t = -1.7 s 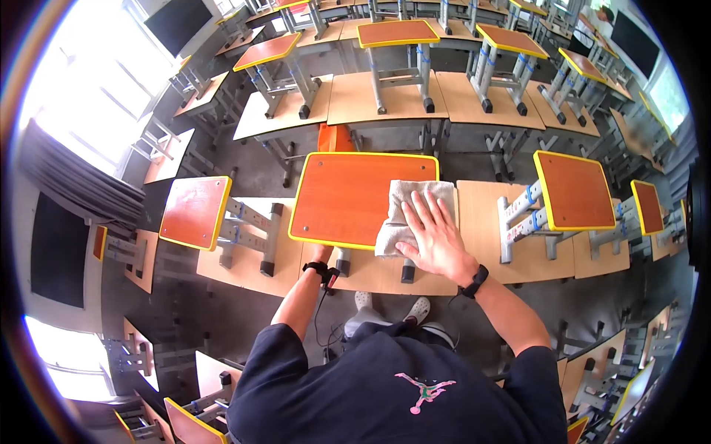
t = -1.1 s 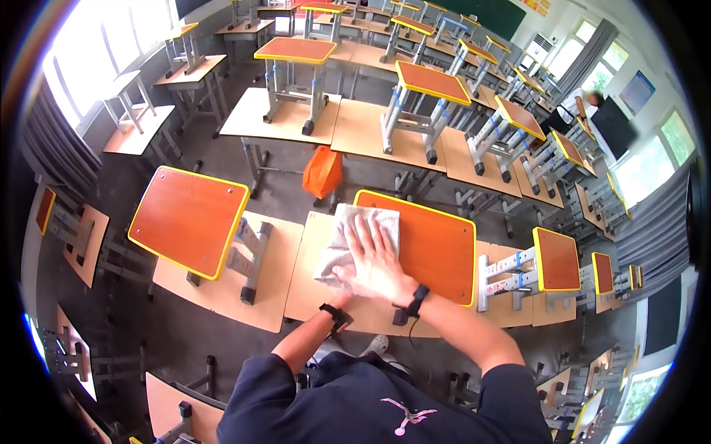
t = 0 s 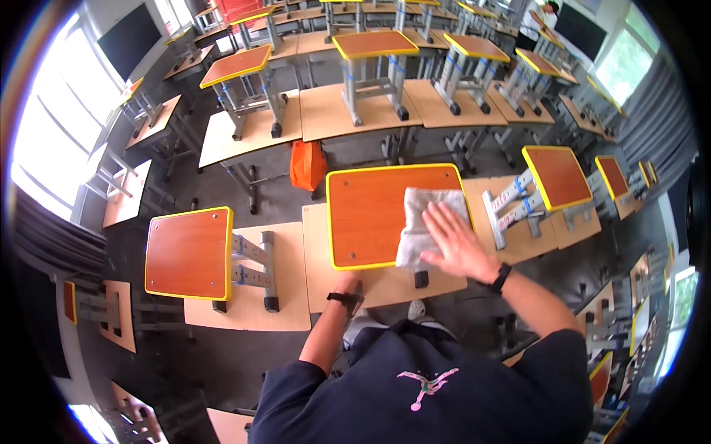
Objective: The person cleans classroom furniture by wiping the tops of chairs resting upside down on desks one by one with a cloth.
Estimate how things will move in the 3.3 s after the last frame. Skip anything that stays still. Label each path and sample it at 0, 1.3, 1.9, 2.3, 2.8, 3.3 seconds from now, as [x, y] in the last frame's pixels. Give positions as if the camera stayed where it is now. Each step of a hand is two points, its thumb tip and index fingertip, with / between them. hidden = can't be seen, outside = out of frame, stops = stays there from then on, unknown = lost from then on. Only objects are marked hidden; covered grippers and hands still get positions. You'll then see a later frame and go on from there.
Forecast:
light grey cleaning cloth: [431, 224] [431, 237] [339, 243] [447, 242] [524, 263] [564, 256]
right hand: [419, 263]/[424, 221] [416, 264]/[428, 228] [322, 275]/[322, 242] [441, 262]/[446, 239] [548, 258]/[532, 246] [579, 270]/[568, 259]

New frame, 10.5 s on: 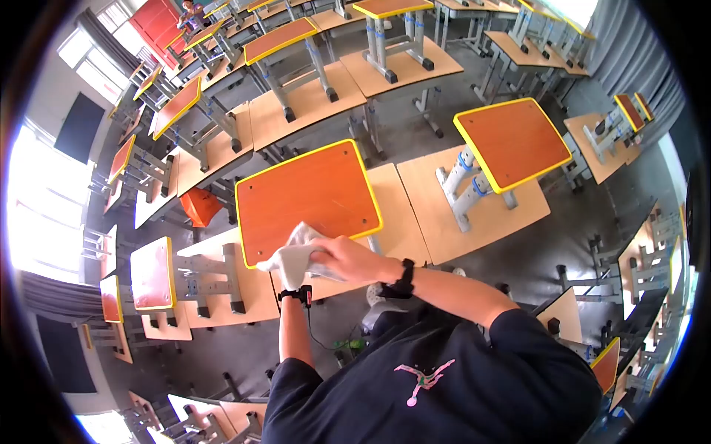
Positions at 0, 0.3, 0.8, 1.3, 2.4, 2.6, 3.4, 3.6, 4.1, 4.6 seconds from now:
light grey cleaning cloth: [298, 255] [446, 255] [560, 200] [504, 161] [487, 150] [482, 144] [497, 133] [516, 129] [530, 127] [519, 125]
right hand: [314, 258]/[306, 245] [468, 236]/[445, 236] [567, 195]/[551, 191] [498, 183]/[502, 159] [480, 167]/[474, 132] [476, 161]/[469, 126] [490, 147]/[478, 116] [514, 140]/[502, 112] [529, 138]/[520, 111] [513, 138]/[504, 109]

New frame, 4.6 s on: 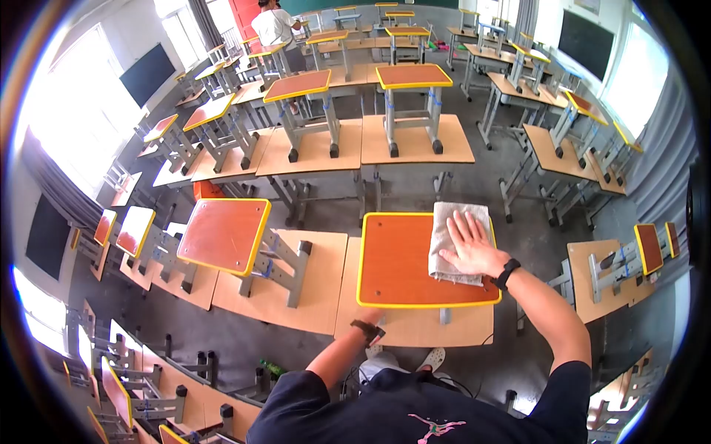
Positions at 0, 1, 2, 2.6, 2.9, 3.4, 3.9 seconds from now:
light grey cleaning cloth: [460, 242] [399, 276] [483, 279] [386, 279] [386, 253] [462, 248] [475, 264]
left hand: [396, 295]/[389, 277] [396, 289]/[391, 272] [388, 286]/[380, 271] [398, 288]/[395, 273] [394, 288]/[394, 273] [408, 294]/[407, 278] [401, 290]/[400, 276]
right hand: [442, 255]/[452, 219] [382, 300]/[388, 263] [468, 297]/[475, 264] [371, 299]/[379, 263] [366, 268]/[375, 234] [442, 241]/[450, 212] [467, 277]/[478, 248]

